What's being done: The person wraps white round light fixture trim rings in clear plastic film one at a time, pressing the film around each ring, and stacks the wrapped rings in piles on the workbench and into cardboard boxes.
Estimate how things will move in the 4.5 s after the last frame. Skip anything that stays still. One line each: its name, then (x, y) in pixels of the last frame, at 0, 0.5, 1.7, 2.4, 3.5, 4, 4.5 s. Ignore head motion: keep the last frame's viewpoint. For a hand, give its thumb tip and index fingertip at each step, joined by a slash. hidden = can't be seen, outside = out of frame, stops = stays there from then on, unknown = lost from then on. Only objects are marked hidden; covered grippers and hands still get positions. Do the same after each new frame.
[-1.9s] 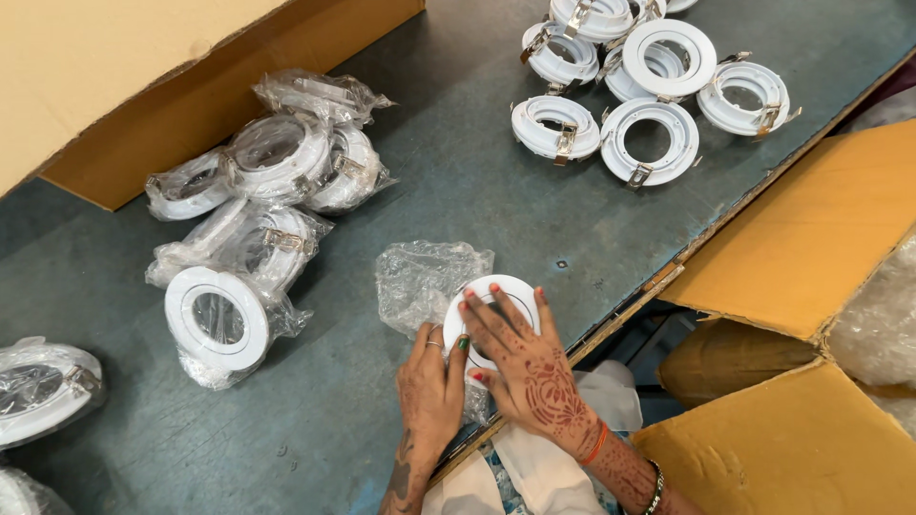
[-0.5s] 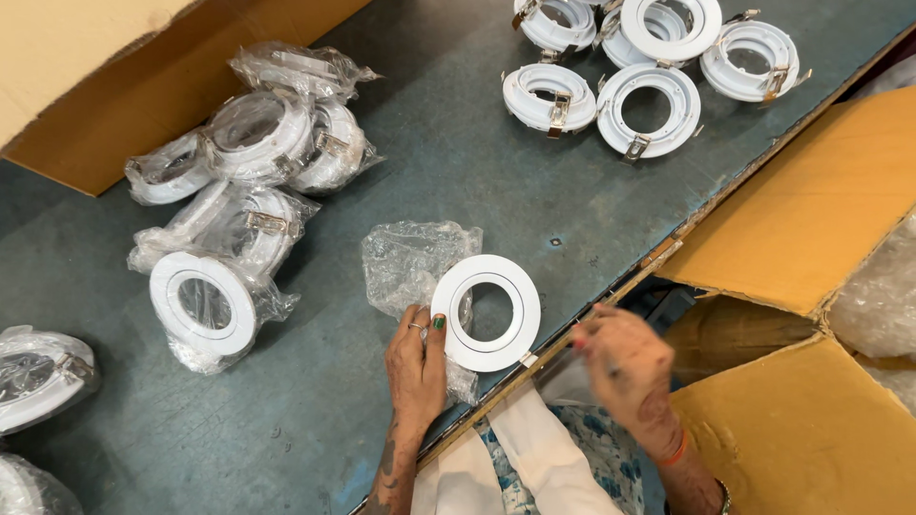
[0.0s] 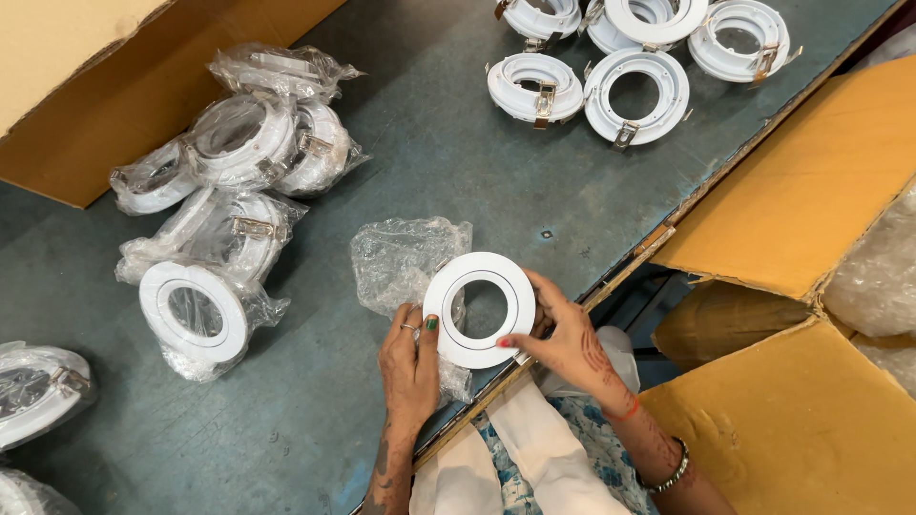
white trim ring with spring clips: (479, 309) (483, 314) (484, 317) (562, 234) outside outside outside
crumpled bunch of clear plastic: (409, 272) (413, 272) (414, 273) (415, 277) (431, 272) (439, 270) (472, 254)
left hand: (429, 319)/(432, 309) (432, 321)/(434, 312) (431, 322)/(432, 311) (429, 314)/(439, 319) (443, 314)/(451, 322) (458, 306)/(460, 312) (490, 296)/(484, 298)
right hand: (501, 336)/(515, 274) (544, 278)/(519, 297) (541, 286)/(518, 301) (567, 295)/(556, 260) (616, 3)/outside (589, 4)/outside (501, 43)/(504, 7)

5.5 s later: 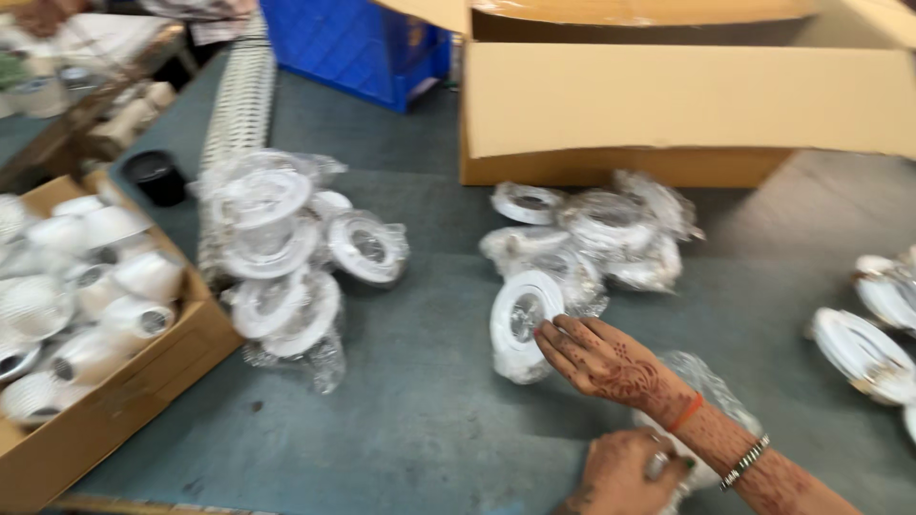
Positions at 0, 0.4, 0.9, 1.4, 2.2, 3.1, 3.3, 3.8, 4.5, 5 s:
white trim ring with spring clips: (527, 316) (657, 347) (673, 426) (691, 496) (686, 468) (672, 482) (679, 483) (659, 460) outside outside
crumpled bunch of clear plastic: (697, 422) (614, 444) (600, 381) (620, 411) (606, 406) (605, 407) (609, 406) (588, 396) (640, 427) (655, 435)
clear plastic bag: (531, 329) (656, 358) (672, 440) (710, 513) (731, 473) (780, 484) (782, 484) (763, 461) outside outside
left hand: (686, 464)/(674, 454) (570, 398)/(621, 419) (627, 482)/(622, 439) (587, 444)/(593, 434) (600, 462)/(584, 468) (586, 452)/(581, 465) (593, 456)/(583, 469) (575, 439)/(566, 466) (613, 466)/(609, 481) (625, 509)/(603, 467)
right hand: (574, 352)/(542, 328) (687, 391)/(662, 362) (660, 511)/(677, 478) outside/(727, 511) (774, 492)/(781, 478) outside/(826, 507) outside outside outside outside

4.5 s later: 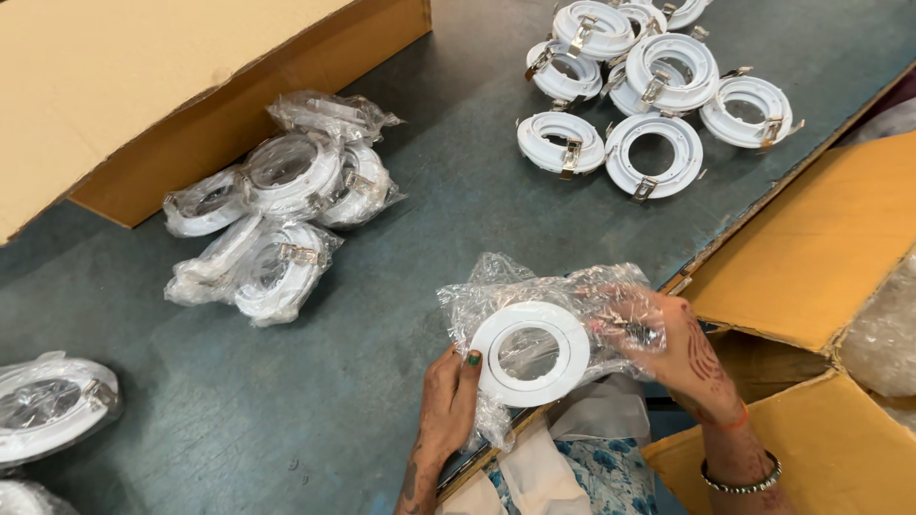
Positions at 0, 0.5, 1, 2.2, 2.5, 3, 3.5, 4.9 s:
white trim ring with spring clips: (530, 353) (535, 355) (537, 363) (572, 353) (568, 352) (509, 347) (510, 342) (512, 340)
crumpled bunch of clear plastic: (477, 303) (490, 298) (490, 298) (313, 309) (243, 307) (428, 309) stops
clear plastic bag: (580, 326) (574, 343) (578, 370) (431, 312) (330, 304) (524, 289) (522, 277) (526, 275)
left hand: (475, 351)/(486, 358) (505, 369)/(475, 352) (479, 356)/(473, 344) (299, 346)/(302, 346) (302, 382)/(303, 353) (457, 355)/(459, 347) (475, 350)/(461, 341) (479, 349)/(466, 342)
right hand: (596, 332)/(591, 288) (567, 362)/(569, 305) (588, 356)/(580, 338) (619, 357)/(602, 344) (620, 358)/(599, 352) (549, 350)/(535, 350) (521, 359)/(517, 310) (504, 338)/(479, 301)

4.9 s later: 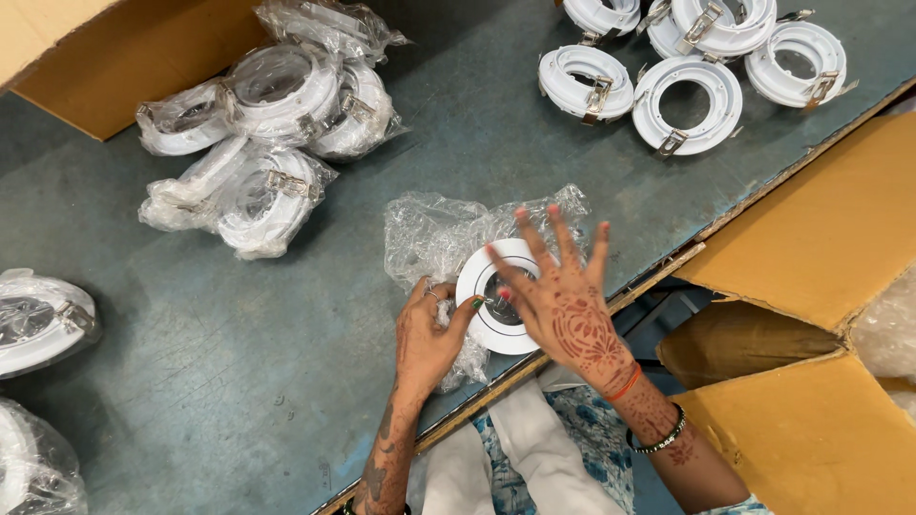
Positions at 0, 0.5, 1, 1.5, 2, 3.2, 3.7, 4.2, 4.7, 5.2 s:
white trim ring with spring clips: (510, 295) (511, 297) (505, 296) (510, 289) (504, 290) (504, 265) (617, 25) (589, 43) (599, 37) (599, 37)
crumpled bunch of clear plastic: (431, 253) (429, 253) (419, 251) (420, 252) (419, 251) (411, 246) (427, 248) (439, 246) (470, 247) (484, 231)
clear plastic bag: (531, 229) (532, 230) (531, 234) (531, 233) (536, 229) (517, 211) (524, 245) (540, 260) (567, 267) (558, 257)
left hand: (475, 300)/(462, 292) (471, 302)/(462, 296) (451, 292)/(451, 293) (439, 298)/(450, 288) (453, 300)/(454, 289) (443, 288)/(444, 278) (456, 281)/(459, 275) (469, 282)/(464, 288) (494, 280)/(480, 291) (517, 262)/(506, 265)
right hand: (502, 292)/(480, 252) (563, 305)/(553, 261) (517, 391)/(507, 352) (558, 328)/(564, 285) (550, 341)/(567, 285) (561, 279)/(552, 236) (641, 47)/(642, 37) (609, 50)/(608, 39) (498, 84)/(498, 53) (337, 133)/(325, 94)

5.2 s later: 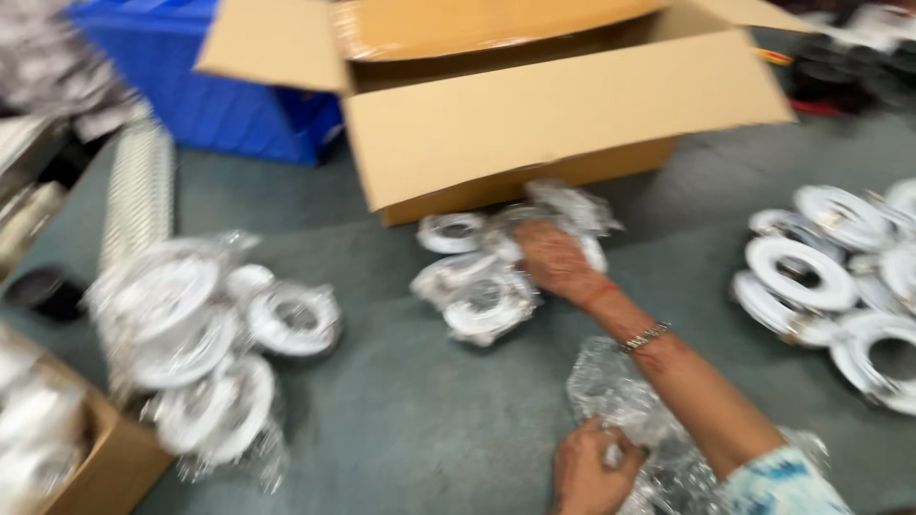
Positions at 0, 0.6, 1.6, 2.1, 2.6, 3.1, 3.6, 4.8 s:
white trim ring with spring clips: (524, 233) (547, 220) (602, 433) (612, 442) (582, 421) (601, 428) (607, 461) (608, 432)
crumpled bunch of clear plastic: (615, 401) (626, 395) (564, 379) (568, 381) (545, 373) (562, 377) (576, 395) (573, 379)
clear plastic bag: (694, 465) (708, 460) (750, 447) (804, 452) (752, 422) (817, 440) (801, 462) (803, 435)
clear plastic bag: (524, 233) (549, 217) (626, 433) (630, 447) (627, 430) (638, 439) (657, 465) (657, 466)
left hand: (644, 448)/(629, 446) (648, 445)/(634, 445) (566, 436)/(561, 432) (572, 439)/(572, 441) (551, 436)/(550, 433) (569, 442)/(575, 441) (567, 464)/(576, 457) (565, 435)/(576, 456)
right hand: (515, 267)/(520, 238) (583, 202)/(587, 201) (670, 382)/(677, 377) (708, 466)/(684, 483) (736, 456)/(716, 452) (719, 459)/(712, 445) (747, 458)/(742, 472) outside/(698, 513)

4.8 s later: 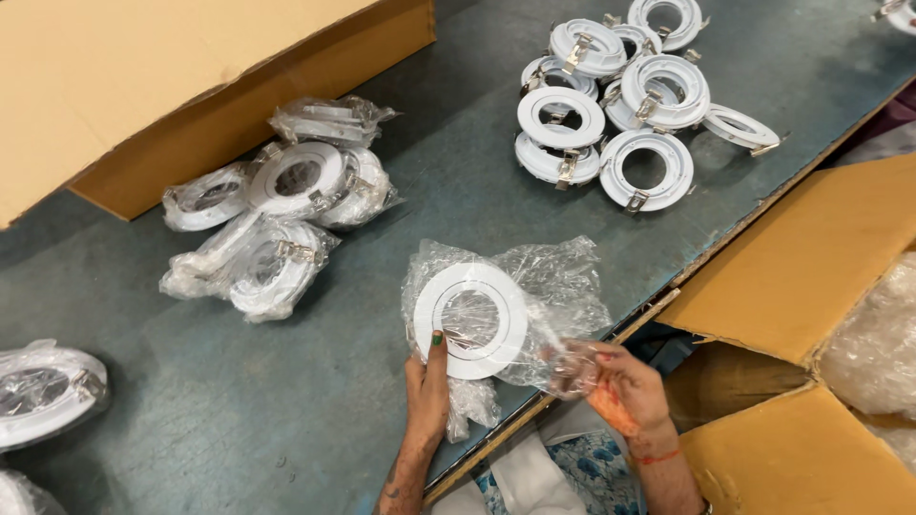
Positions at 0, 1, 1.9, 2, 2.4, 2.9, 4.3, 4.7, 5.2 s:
white trim ring with spring clips: (469, 320) (519, 343) (625, 350) (613, 349) (566, 321) (509, 356) (515, 348) stops
crumpled bunch of clear plastic: (432, 286) (438, 295) (331, 322) (345, 311) (346, 295) (385, 267) (363, 291) stops
clear plastic bag: (555, 279) (550, 286) (474, 335) stops
clear plastic bag: (512, 329) (556, 339) (433, 297) (446, 293) (433, 269) (458, 231) (453, 251) stops
left hand: (441, 339)/(460, 348) (467, 342)/(453, 330) (360, 342)/(353, 357) (383, 341)/(376, 352) (383, 348)/(391, 320) (465, 296)/(445, 298) (423, 337)/(406, 323) stops
right hand: (595, 358)/(559, 343) (542, 378)/(548, 330) (691, 340)/(674, 317) (680, 341)/(663, 316) (612, 310)/(609, 282) (541, 317)/(522, 298) (541, 302)/(530, 287) (557, 302)/(563, 297) (563, 335)/(561, 309)

